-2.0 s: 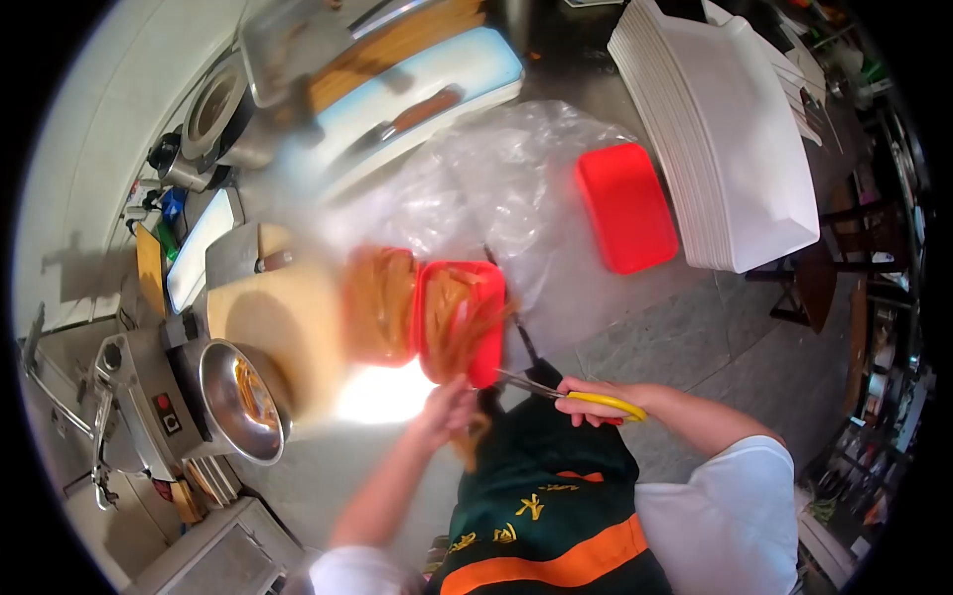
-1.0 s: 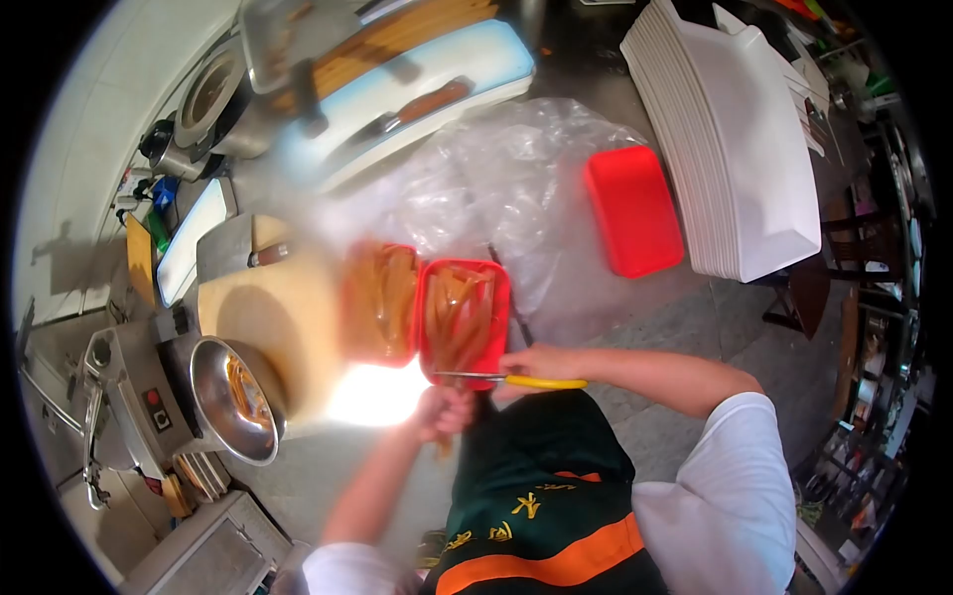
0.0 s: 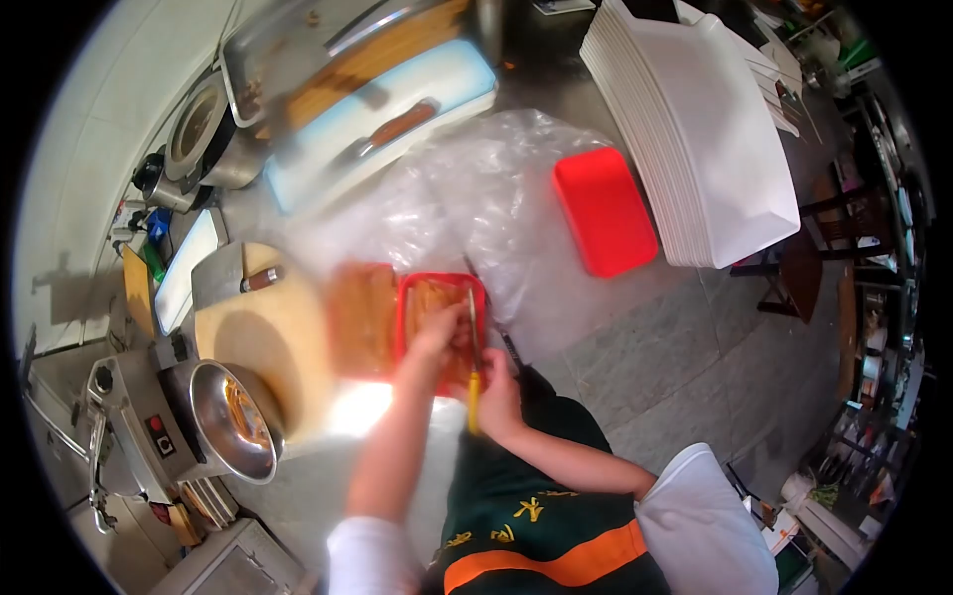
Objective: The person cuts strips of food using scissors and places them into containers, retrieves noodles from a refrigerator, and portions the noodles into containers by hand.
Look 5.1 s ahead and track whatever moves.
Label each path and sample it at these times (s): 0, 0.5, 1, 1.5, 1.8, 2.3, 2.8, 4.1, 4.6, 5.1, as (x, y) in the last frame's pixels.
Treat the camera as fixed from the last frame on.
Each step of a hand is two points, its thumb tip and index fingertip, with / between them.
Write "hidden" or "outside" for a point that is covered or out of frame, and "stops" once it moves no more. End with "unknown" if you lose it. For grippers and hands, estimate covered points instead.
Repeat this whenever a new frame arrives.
scissors with red and yellow handles: (475, 369) (479, 346) (471, 346) (501, 343) (523, 420) (505, 408) (465, 322) (536, 376) (524, 362) (274, 333)
bunch of amber food strips: (441, 317) (435, 337) (450, 389) (451, 398) (449, 401) (445, 404) (456, 381) (431, 346) (426, 320) hidden
left hand: (466, 304)/(469, 305) (439, 336)/(436, 328) (464, 405)/(461, 397) (449, 415)/(460, 421) (445, 419)/(457, 427) (439, 421)/(452, 429) (451, 405)/(465, 411) (419, 360)/(439, 363) (452, 350)/(447, 330) (252, 462)/(235, 451)
right hand: (452, 384)/(482, 356) (463, 373)/(477, 345) (447, 376)/(467, 346) (481, 357)/(501, 334) (506, 431)/(533, 425) (490, 425)/(510, 413) (453, 352)/(458, 317) (522, 387)/(541, 389) (512, 385)/(522, 370) (291, 339)/(271, 321)

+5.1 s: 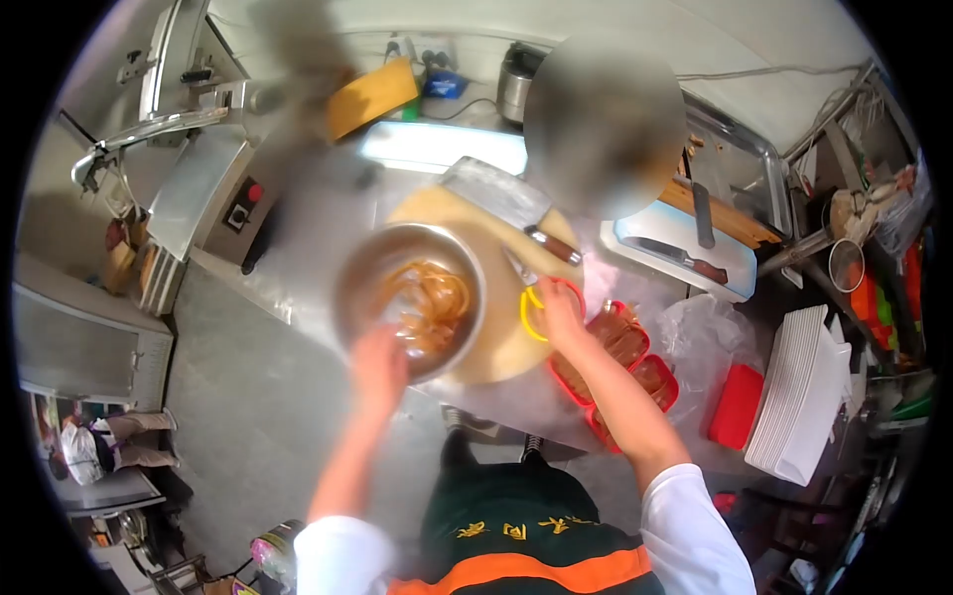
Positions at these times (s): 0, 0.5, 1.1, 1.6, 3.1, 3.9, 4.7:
bunch of long amber food strips: (426, 305) (426, 305) (415, 317) (399, 323) (373, 296) (395, 311) (289, 196)
left hand: (397, 355)/(398, 330) (372, 325)/(376, 306) (357, 278)/(361, 263) (381, 318)/(390, 315) (347, 284)/(363, 284) (360, 278)/(372, 285) (302, 207)/(307, 166)
right hand: (541, 308)/(541, 280) (396, 346)/(414, 280) (426, 289)/(426, 281) (390, 285)/(394, 285) (385, 274)/(394, 268) (445, 284)/(447, 279) (287, 194)/(292, 180)

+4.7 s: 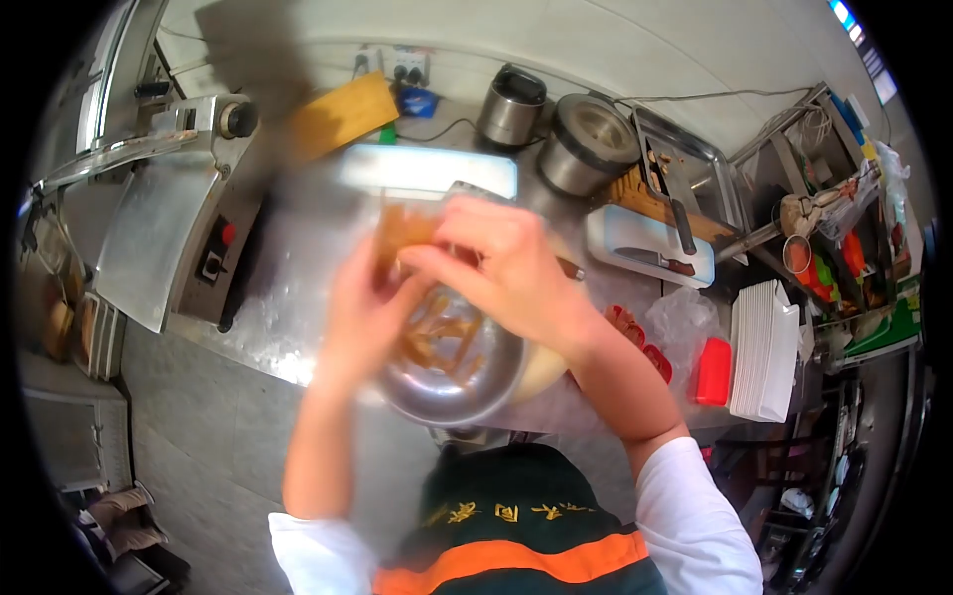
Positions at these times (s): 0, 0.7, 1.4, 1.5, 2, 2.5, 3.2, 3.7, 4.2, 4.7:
bunch of long amber food strips: (411, 260) (297, 308) (249, 246) (335, 297) (418, 365) (392, 332) (249, 190) (419, 294) (353, 266) (317, 214)
left hand: (435, 274)/(415, 220) (264, 246)/(291, 255) (224, 131)/(273, 151) (339, 233)/(365, 247) (416, 322)/(414, 314) (382, 297)/(401, 319) unknown
right hand: (426, 261)/(426, 243) (477, 335)/(467, 326) (429, 323)/(442, 305) (436, 322)/(449, 308) (440, 373)/(437, 364) (462, 366)/(458, 360) (446, 366)/(442, 347) (463, 330)/(462, 337) (477, 345)/(441, 310) (459, 349)/(457, 335)

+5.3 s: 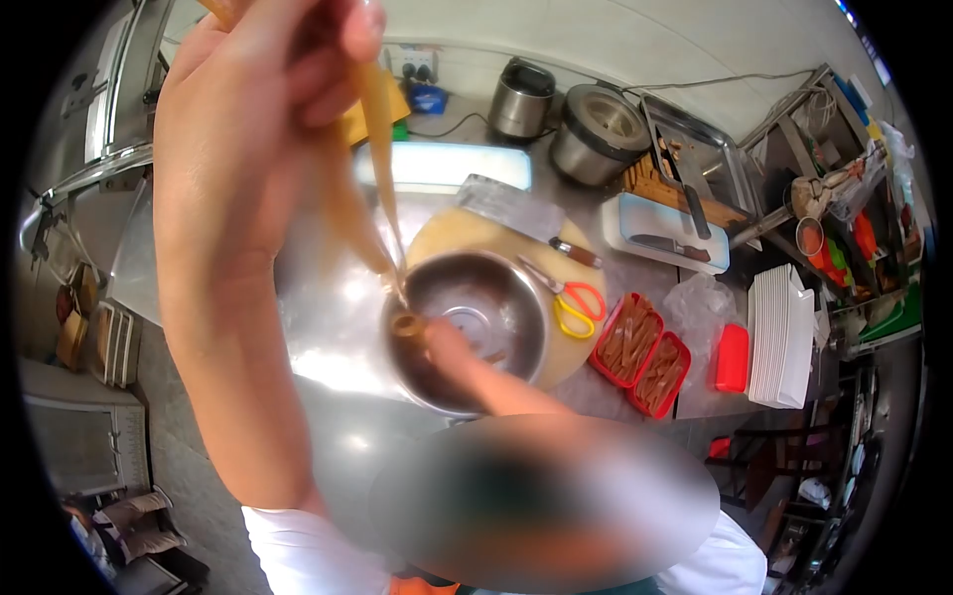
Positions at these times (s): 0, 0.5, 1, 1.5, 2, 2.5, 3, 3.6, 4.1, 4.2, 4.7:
bunch of long amber food strips: (345, 164) (379, 171) (467, 239) (412, 239) (305, 210) (323, 204) (361, 187) (433, 193) (770, 318) (782, 333) (794, 367)
left hand: outside outside/(381, 10) (432, 93)/(447, 114) (352, 105)/(371, 123) (192, 49)/(225, 63) (247, 55)/(284, 70) (304, 23)/(344, 47) (394, 3)/(416, 40) (813, 201)/(800, 241) (822, 236)/(807, 266) (812, 336)/(790, 360)
right hand: (430, 346)/(430, 335) (484, 327)/(488, 307) (671, 339)/(678, 327) (655, 329)/(661, 327) (473, 357)/(469, 351) (437, 337)/(441, 327) (440, 364)/(435, 347) (550, 336)/(554, 338) (691, 364)/(688, 357) (681, 365)/(677, 359) (659, 308)/(654, 307)

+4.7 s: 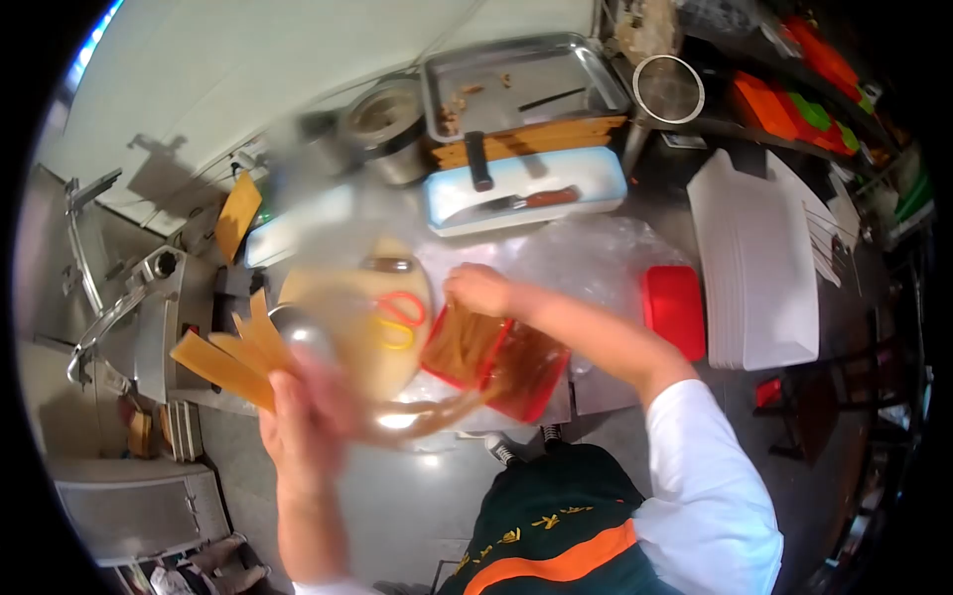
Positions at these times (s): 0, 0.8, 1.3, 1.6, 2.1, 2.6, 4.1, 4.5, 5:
scissors with red and yellow handles: (380, 314) (508, 321) (551, 423) (574, 429) (518, 387) (555, 341) (559, 433) (535, 413) (533, 328)
bunch of long amber food strips: (343, 409) (392, 444) (453, 474) (438, 477) (492, 417) (516, 410) (506, 423) (512, 434) (509, 387)
left hand: (261, 367)/(313, 398) (296, 444)/(350, 465) (362, 454)/(400, 478) (374, 454)/(397, 473) (513, 445)/(509, 435) (516, 433)/(516, 444) (503, 430)/(505, 440) (497, 401)/(525, 445) (501, 414)/(505, 422)
right hand: (461, 296)/(456, 297) (506, 323)/(499, 335) (547, 414)/(550, 433) (569, 442)/(572, 437) (497, 426)/(503, 382) (532, 363)/(546, 330) (547, 446)/(559, 441) (517, 434)/(527, 403) (521, 347)/(528, 319)

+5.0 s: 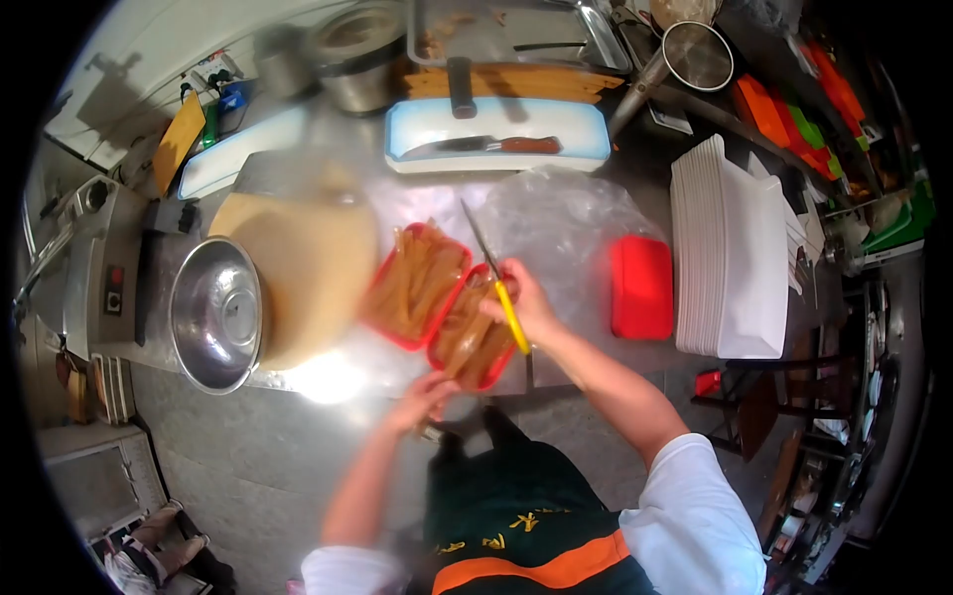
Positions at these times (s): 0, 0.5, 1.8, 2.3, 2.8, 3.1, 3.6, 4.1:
scissors with red and yellow handles: (499, 284) (533, 308) (310, 264) (295, 258) stops
bunch of long amber food strips: (465, 351) (456, 356) (420, 388) (415, 271) stops
left hand: (453, 382)/(456, 390) (439, 381)/(446, 393) (419, 386)/(419, 371) (428, 294)/(417, 268) (427, 278)/(419, 243) (438, 332)/(424, 293) (492, 370)/(477, 334) (357, 361)/(332, 346)
right hand: (483, 305)/(493, 274) (509, 307)/(527, 286) (309, 259)/(299, 244) (521, 266)/(516, 252) (484, 318)/(463, 296) (512, 307)/(496, 283) (533, 308)/(517, 282) (529, 275)/(516, 248)

